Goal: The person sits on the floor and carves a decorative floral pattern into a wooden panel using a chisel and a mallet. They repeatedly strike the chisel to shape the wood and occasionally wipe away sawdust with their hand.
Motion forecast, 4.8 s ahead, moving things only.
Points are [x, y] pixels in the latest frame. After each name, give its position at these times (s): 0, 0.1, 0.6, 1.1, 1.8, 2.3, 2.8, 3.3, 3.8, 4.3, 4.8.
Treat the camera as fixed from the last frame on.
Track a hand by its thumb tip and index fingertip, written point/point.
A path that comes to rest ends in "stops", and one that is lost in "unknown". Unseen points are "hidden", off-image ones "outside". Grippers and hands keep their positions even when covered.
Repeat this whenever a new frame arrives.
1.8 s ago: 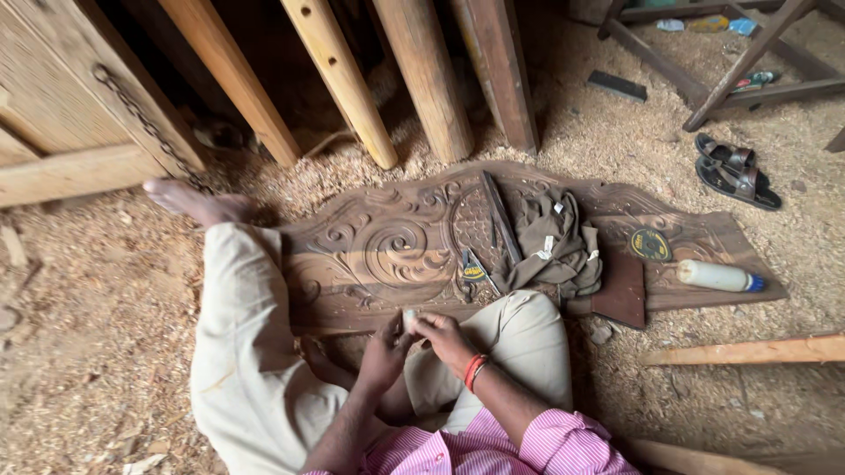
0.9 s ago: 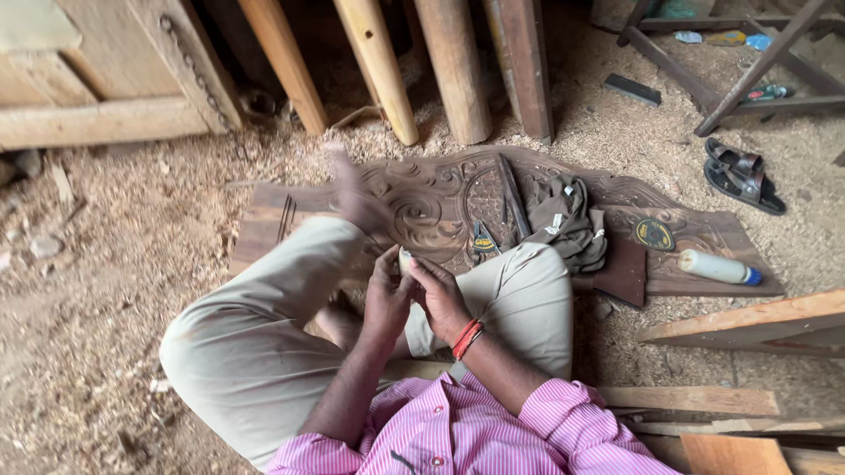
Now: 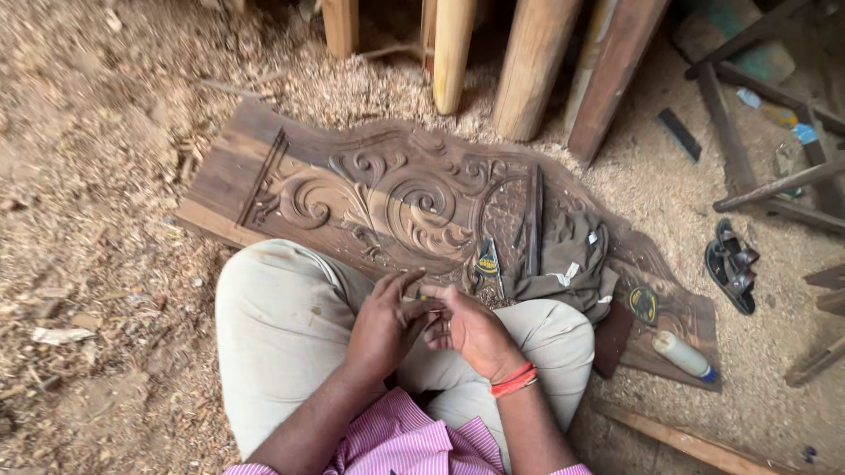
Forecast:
small folded piece of sandpaper: [428, 292] [422, 278] [368, 214] [354, 192] [351, 198] [351, 198] [352, 193] [344, 183] [346, 194] [345, 186] [340, 182]
left hand: [430, 321]/[435, 302] [423, 310]/[426, 280] [261, 189]/[239, 164] [261, 189]/[253, 169] [264, 189]/[255, 173] [266, 181]/[247, 176] stops
right hand: [454, 292]/[424, 291] [437, 289]/[421, 278] [365, 213]/[372, 198] [353, 201]/[353, 202] [351, 203]/[354, 195] [350, 201]/[347, 189] [350, 196]/[349, 191] [349, 191]/[347, 189] [348, 194]/[345, 192] [345, 190]/[343, 185] [343, 185]/[342, 179]

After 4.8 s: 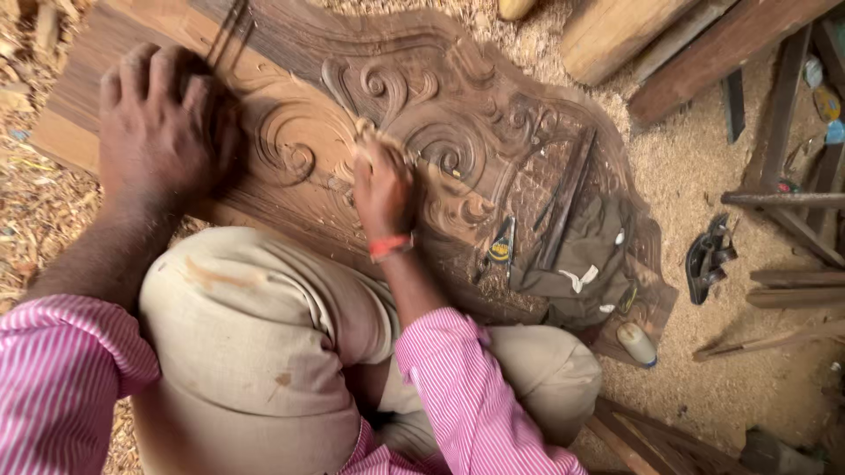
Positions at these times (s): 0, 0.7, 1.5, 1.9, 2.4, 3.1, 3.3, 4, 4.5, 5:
small folded piece of sandpaper: [362, 142] [347, 106] [336, 87] [336, 92] [329, 71] [336, 89] [326, 63] [318, 60] [328, 74] [317, 60]
left hand: [236, 112]/[196, 84] [238, 108]/[202, 83] [235, 107]/[200, 71] [233, 100]/[200, 69] [233, 106]/[197, 64] [232, 104]/[197, 61] [232, 101]/[197, 59] [225, 94]/[192, 61] [221, 94]/[186, 57] [217, 101]/[188, 66]
right hand: [364, 151]/[366, 137] [356, 124]/[353, 110] [339, 109]/[334, 88] [337, 109]/[333, 88] [333, 98]/[326, 75] [353, 110]/[329, 90] [342, 91]/[326, 72] [336, 83]/[321, 71] [333, 88]/[325, 76] [325, 74]/[321, 59]

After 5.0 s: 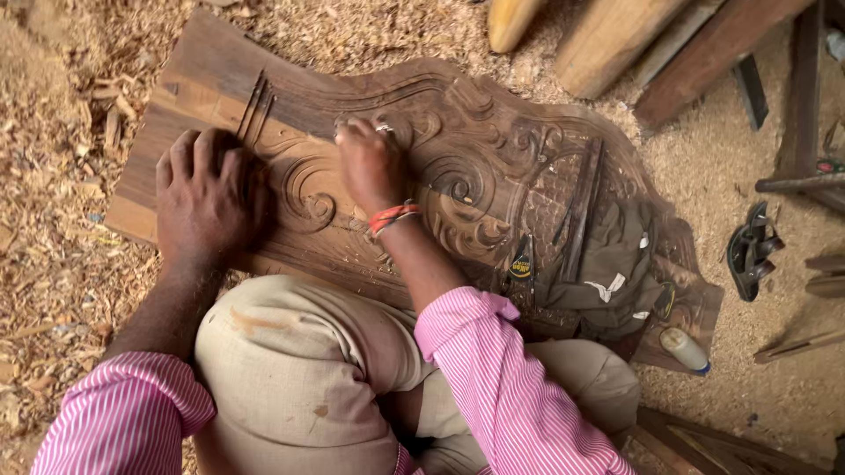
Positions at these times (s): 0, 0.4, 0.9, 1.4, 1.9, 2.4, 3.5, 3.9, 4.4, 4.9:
small folded piece of sandpaper: [338, 131] [336, 128] [348, 135] [399, 171] [402, 131] [401, 160] [383, 129] [382, 118] [390, 210] [379, 199]
right hand: [346, 141]/[342, 129] [340, 140]/[338, 120] [361, 150]/[349, 140] [414, 181]/[399, 175] [411, 156]/[400, 140] [407, 161]/[404, 146] [388, 127]/[383, 130] [396, 126]/[386, 123] [398, 228]/[397, 218] [390, 210]/[382, 205]

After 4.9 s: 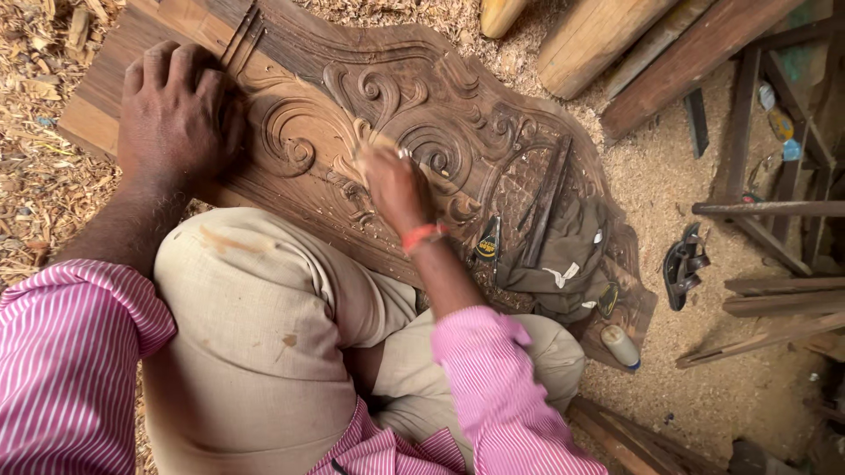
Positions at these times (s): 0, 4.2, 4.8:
small folded piece of sandpaper: [362, 153] [368, 165] [376, 199]
left hand: [240, 100]/[211, 83] [235, 109]/[208, 82] [228, 116]/[211, 85]
right hand: [372, 166]/[364, 160] [376, 178]/[367, 166] [391, 221]/[377, 202]

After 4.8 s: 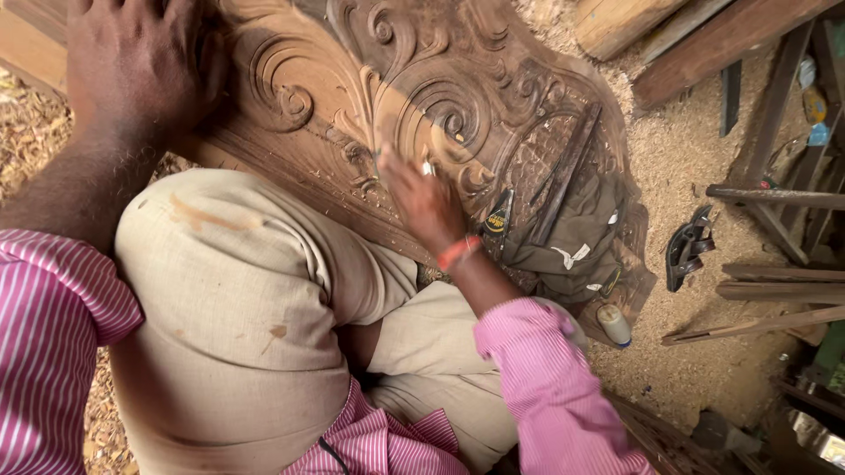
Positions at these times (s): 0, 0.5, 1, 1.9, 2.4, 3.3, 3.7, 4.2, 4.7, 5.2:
small folded piece of sandpaper: [383, 157] [398, 171] [464, 272] [508, 271] [479, 235] [472, 204] [482, 197] [493, 194] stops
left hand: [207, 44]/[183, 0] [193, 51]/[154, 16] [235, 130]/[176, 49] [426, 275]/[426, 214] [418, 250]/[389, 167] [453, 119]/[439, 35] [482, 118]/[466, 33] [492, 160]/[490, 99] [477, 103]/[465, 14] [422, 178]/[389, 114]
right hand: [399, 184]/[384, 161] [409, 187]/[396, 161] [465, 287]/[460, 271] [507, 283]/[508, 263] [480, 246]/[484, 226] [471, 214]/[471, 195] [484, 203]/[484, 188] [494, 197]/[494, 185] stops

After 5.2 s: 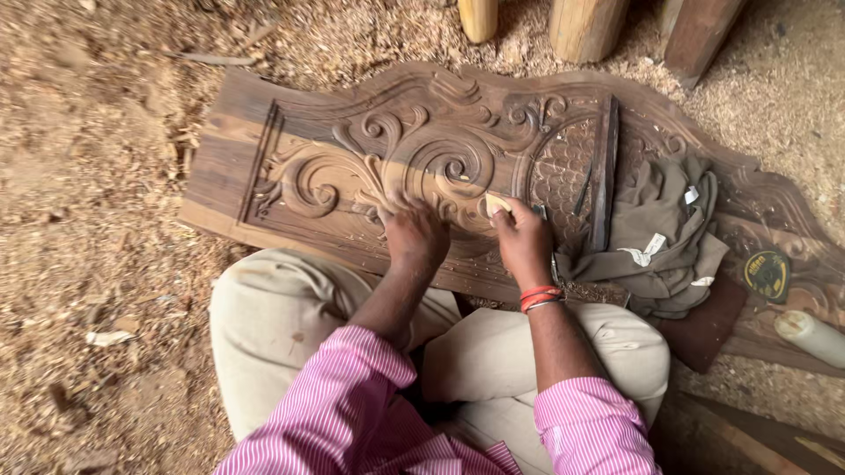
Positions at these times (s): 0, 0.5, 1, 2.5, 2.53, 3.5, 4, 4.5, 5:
small folded piece of sandpaper: [496, 205] [474, 205] [392, 160] [387, 142] [386, 142] [381, 155] [389, 155] stops
left hand: [447, 219]/[411, 193] [463, 213]/[469, 213] [389, 188]/[387, 175] [381, 170]/[397, 160] [381, 163]/[396, 157] [370, 160]/[375, 163] [376, 168]/[385, 167] [361, 166]/[381, 167] [363, 164]/[391, 159]
right hand: [495, 208]/[496, 201] [486, 224]/[477, 221] [465, 237]/[469, 225] [421, 227]/[430, 184] stops

